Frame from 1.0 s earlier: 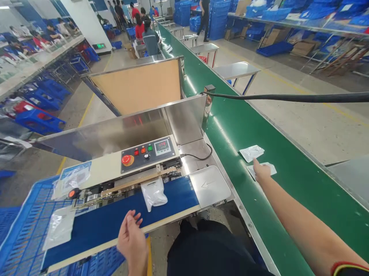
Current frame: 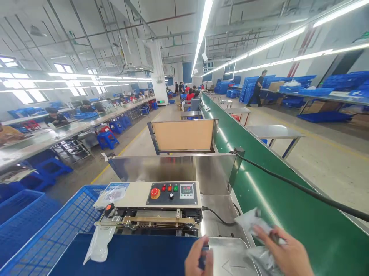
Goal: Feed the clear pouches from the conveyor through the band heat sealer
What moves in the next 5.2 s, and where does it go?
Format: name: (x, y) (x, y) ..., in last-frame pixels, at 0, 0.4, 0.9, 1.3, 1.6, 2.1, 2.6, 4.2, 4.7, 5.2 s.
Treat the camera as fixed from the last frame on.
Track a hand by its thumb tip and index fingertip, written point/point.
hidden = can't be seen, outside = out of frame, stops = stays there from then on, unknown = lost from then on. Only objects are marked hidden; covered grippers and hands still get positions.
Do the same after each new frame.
clear plastic pouch: (253, 223) (227, 256) (221, 255) (200, 243) (179, 244) (179, 244) (179, 244) hidden hidden hidden
clear plastic pouch: (262, 258) (236, 275) outside outside outside (207, 271) (206, 246) (100, 262) (100, 262) hidden
large blue plastic basket: (61, 234) (61, 234) (61, 234) (61, 234) (61, 234) (61, 234) (61, 234) (61, 234) (61, 234) (26, 271)
left hand: (211, 246)/(209, 237) (218, 244)/(224, 246) (216, 242)/(218, 263) (193, 234)/(196, 242) (174, 243)/(173, 238) (200, 251)/(205, 254) unknown
right hand: (254, 227)/(264, 241) (229, 255)/(239, 266) (233, 250)/(237, 265) (207, 234)/(214, 244) (200, 240)/(202, 239) (213, 251)/(213, 253) (212, 234)/(217, 241) outside outside outside

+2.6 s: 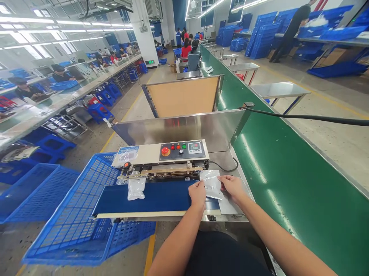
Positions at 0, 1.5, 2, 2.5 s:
clear plastic pouch: (211, 184) (128, 202) (128, 202) hidden
right hand: (216, 176)/(219, 181) (127, 269)/(141, 267) (118, 267)/(127, 259) (125, 238)/(128, 245)

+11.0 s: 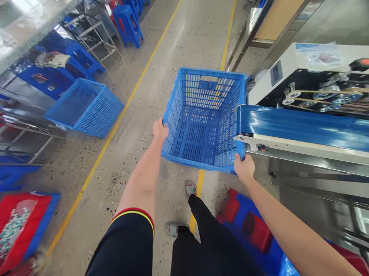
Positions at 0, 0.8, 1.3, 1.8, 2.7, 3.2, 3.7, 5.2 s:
large blue plastic basket: (203, 123) (204, 143) hidden hidden hidden hidden hidden hidden
right hand: (237, 156)/(239, 159) (199, 164)/(201, 163) unknown

